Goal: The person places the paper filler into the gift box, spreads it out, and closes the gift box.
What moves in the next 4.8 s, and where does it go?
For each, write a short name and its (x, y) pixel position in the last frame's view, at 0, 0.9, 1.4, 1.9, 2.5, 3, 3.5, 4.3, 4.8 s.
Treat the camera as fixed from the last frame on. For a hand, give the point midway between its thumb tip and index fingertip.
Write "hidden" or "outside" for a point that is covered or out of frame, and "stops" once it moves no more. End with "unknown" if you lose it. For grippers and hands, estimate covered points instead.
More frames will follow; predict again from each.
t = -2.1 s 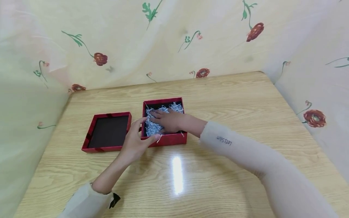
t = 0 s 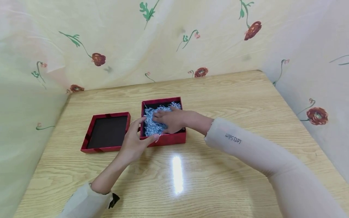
light blue shredded paper filler: (159, 122) (154, 124) (154, 126) hidden hidden (154, 124) (163, 114) stops
left hand: (157, 125) (157, 125) (157, 126) (157, 126) (157, 126) (157, 126) (153, 123) (121, 111) unknown
right hand: (162, 127) (155, 121) (156, 127) unknown

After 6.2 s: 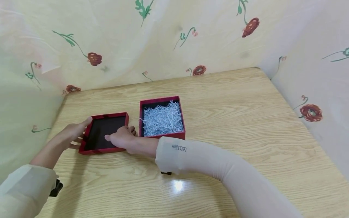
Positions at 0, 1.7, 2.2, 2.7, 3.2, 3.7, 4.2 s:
red gift box lid with ribbon bow: (105, 133) (94, 116) (100, 108) (116, 103) (138, 98) (153, 95) (153, 92)
left hand: (93, 124) (80, 107) (84, 100) (102, 97) (123, 93) (135, 90) (133, 87)
right hand: (121, 132) (111, 118) (120, 108) (143, 100) (167, 92) (184, 89) (188, 85)

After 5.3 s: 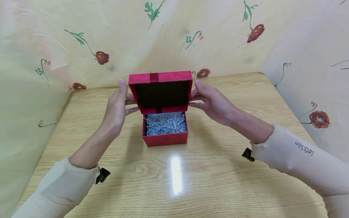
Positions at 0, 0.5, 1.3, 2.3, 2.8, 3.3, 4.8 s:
red gift box lid with ribbon bow: (161, 92) (163, 94) (164, 100) (164, 100) (163, 105) (164, 108) (165, 117)
left hand: (137, 88) (141, 89) (141, 111) (143, 118) (143, 124) (144, 127) (148, 134)
right hand: (198, 89) (198, 91) (197, 106) (198, 113) (196, 118) (196, 122) (193, 130)

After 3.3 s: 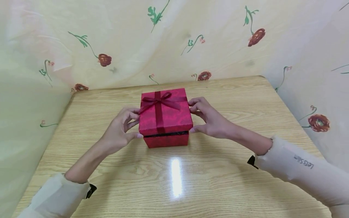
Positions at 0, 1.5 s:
red gift box lid with ribbon bow: (165, 111) (166, 120)
left hand: (146, 129) (149, 136)
right hand: (197, 125) (194, 132)

